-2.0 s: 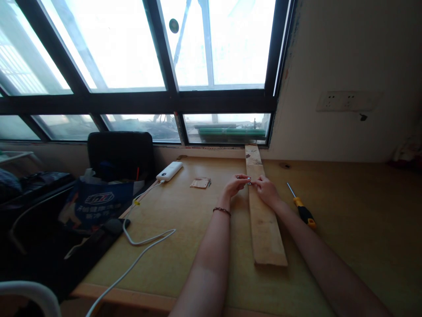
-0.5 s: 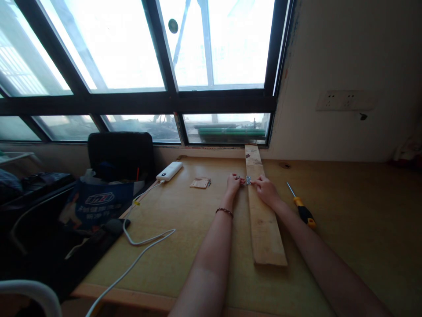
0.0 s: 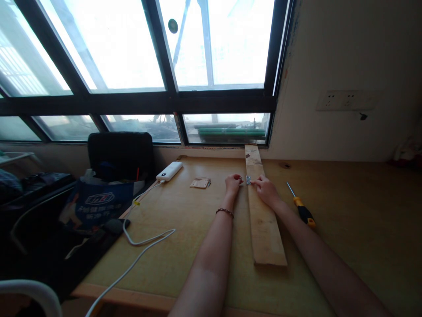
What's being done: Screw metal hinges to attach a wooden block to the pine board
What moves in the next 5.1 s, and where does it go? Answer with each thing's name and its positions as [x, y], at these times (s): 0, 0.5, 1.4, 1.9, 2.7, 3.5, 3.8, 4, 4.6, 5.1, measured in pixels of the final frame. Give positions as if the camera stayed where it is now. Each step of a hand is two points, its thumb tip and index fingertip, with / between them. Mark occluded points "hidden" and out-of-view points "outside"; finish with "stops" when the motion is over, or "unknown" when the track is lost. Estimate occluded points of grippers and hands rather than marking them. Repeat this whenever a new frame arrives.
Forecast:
small metal hinge: [249, 180] [248, 179] [248, 180] [249, 180] [248, 180] [248, 179] [248, 179] [246, 179] [196, 176] [198, 180]
left hand: [242, 181]/[242, 177] [219, 187]/[220, 187] [212, 184]/[198, 178] [211, 184]/[197, 180] [245, 189]/[248, 182] [254, 197]/[251, 182] [253, 197]/[249, 182] [251, 195]/[247, 181] [199, 185]/[198, 176] [202, 187]/[201, 180]
right hand: [257, 184]/[250, 182] [256, 184]/[250, 182] [255, 184]/[250, 182] [256, 184]/[250, 182] [256, 184]/[249, 182] [257, 185]/[249, 182] [256, 185]/[249, 182] [256, 185]/[249, 182] [274, 199]/[264, 189] [277, 203]/[268, 194]

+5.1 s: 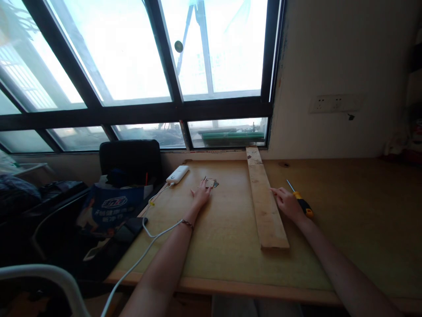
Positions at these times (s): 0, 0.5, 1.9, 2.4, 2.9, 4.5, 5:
long pine board: [264, 198] [264, 198] [264, 198] [264, 198] [264, 198] hidden [183, 193]

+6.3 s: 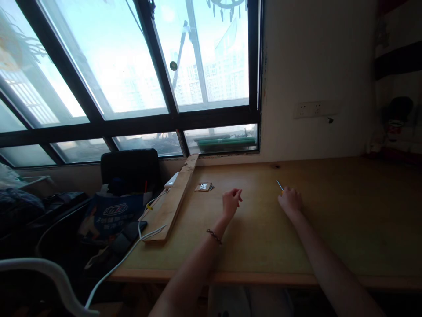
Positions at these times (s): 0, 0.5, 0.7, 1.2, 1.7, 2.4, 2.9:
yellow and black screwdriver: [287, 195] [268, 192] [258, 195] [243, 191] [216, 192] [215, 194] [215, 195]
left hand: [241, 190]/[242, 195] [256, 202]/[255, 201] [259, 205]/[255, 204] [244, 198]/[239, 200] [220, 195]/[214, 196] [218, 194]/[213, 197] [218, 195]/[210, 193]
right hand: [282, 194]/[286, 192] [266, 190]/[269, 188] [257, 194]/[262, 192] [256, 191]/[262, 193] [259, 191]/[265, 193] stops

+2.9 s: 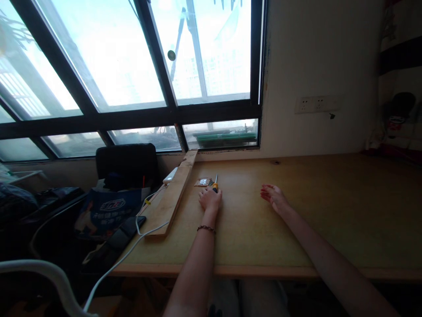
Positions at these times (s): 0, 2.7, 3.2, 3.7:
right hand: [262, 184]/[267, 186] [245, 204]/[240, 197] stops

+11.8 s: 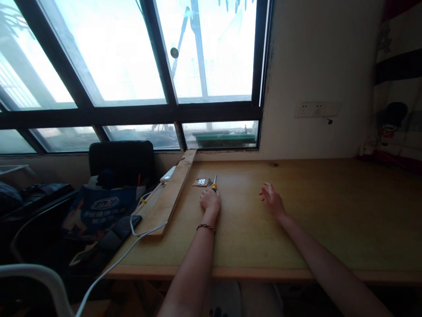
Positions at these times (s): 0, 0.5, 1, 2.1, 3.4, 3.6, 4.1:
yellow and black screwdriver: [214, 190] [256, 191] [260, 191] [296, 193] stops
left hand: [217, 191]/[209, 192] [251, 192]/[255, 197] [263, 205]/[260, 209] [259, 206]/[257, 211] stops
right hand: [263, 189]/[263, 185] [257, 190]/[252, 196] [259, 187]/[256, 192] [295, 194]/[296, 194] [295, 193]/[298, 193] [290, 191]/[293, 187] [265, 195]/[265, 189]

